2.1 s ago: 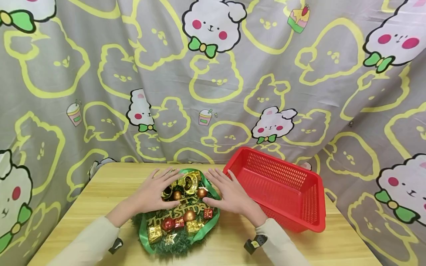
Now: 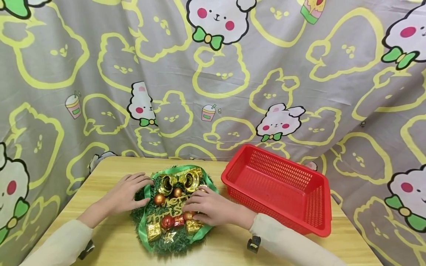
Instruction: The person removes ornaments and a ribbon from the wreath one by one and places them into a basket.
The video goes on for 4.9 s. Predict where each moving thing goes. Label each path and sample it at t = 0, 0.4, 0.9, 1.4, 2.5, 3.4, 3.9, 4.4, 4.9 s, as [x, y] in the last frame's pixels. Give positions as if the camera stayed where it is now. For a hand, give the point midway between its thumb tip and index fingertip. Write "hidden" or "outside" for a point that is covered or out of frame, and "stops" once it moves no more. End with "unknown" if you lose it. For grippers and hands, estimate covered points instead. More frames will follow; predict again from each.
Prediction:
small copper ball ornament: [188, 216] [188, 216] [189, 216] [190, 215] [191, 214] [200, 207] [210, 198] [219, 184] [238, 160]
right hand: [186, 216] [186, 217] [187, 217] [188, 217] [190, 216] [199, 209] [209, 201] [219, 187] [239, 163]

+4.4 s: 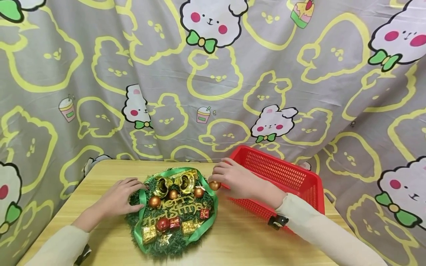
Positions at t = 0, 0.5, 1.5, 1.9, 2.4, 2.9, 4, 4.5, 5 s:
small copper ball ornament: [214, 185] [233, 161] [248, 158] [246, 162] [245, 165] [244, 168] [246, 171] stops
right hand: [214, 188] [233, 163] [248, 161] [247, 163] [246, 165] [244, 170] stops

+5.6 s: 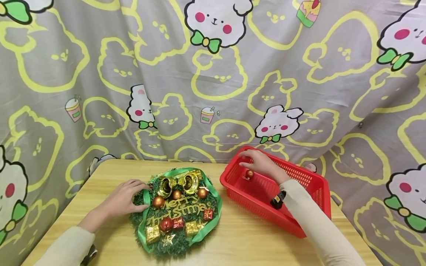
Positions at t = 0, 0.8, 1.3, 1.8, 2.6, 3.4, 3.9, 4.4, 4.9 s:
shiny red ball ornament: [166, 225] [166, 225] [166, 225] [166, 225] [166, 225] [165, 225] [165, 224] [166, 219] [167, 212]
right hand: [240, 162] [211, 165] [183, 188] [167, 214] [165, 227] [165, 227] [164, 227] [164, 221] [165, 214]

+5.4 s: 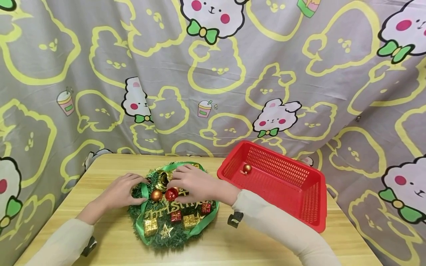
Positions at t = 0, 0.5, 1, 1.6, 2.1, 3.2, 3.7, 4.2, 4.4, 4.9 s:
shiny red ball ornament: [172, 194] [185, 176] [211, 155] [245, 147] [258, 151] [257, 166] [256, 169] stops
right hand: [170, 197] [184, 178] [212, 156] [247, 148] [259, 154] [256, 167] [258, 170] stops

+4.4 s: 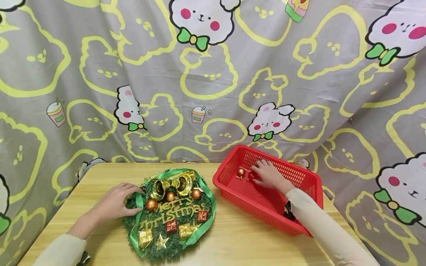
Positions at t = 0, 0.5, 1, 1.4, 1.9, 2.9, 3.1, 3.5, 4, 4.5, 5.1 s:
right hand: [252, 176] [253, 176] [252, 173] [251, 169] [229, 157] [194, 181] [194, 186] [193, 193] stops

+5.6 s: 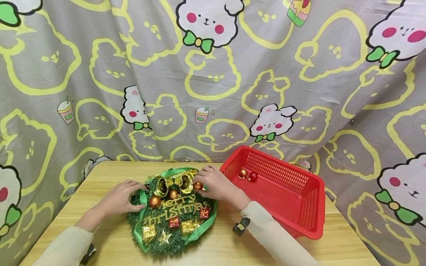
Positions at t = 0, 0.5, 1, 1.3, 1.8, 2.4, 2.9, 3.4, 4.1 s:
small copper ball ornament: [198, 185] [204, 174] [219, 161] [228, 159] [240, 167] [243, 172] [242, 174] [241, 179] [240, 179]
right hand: [195, 188] [202, 178] [218, 164] [228, 162] [241, 170] [243, 173] [240, 176] [240, 181] [240, 182]

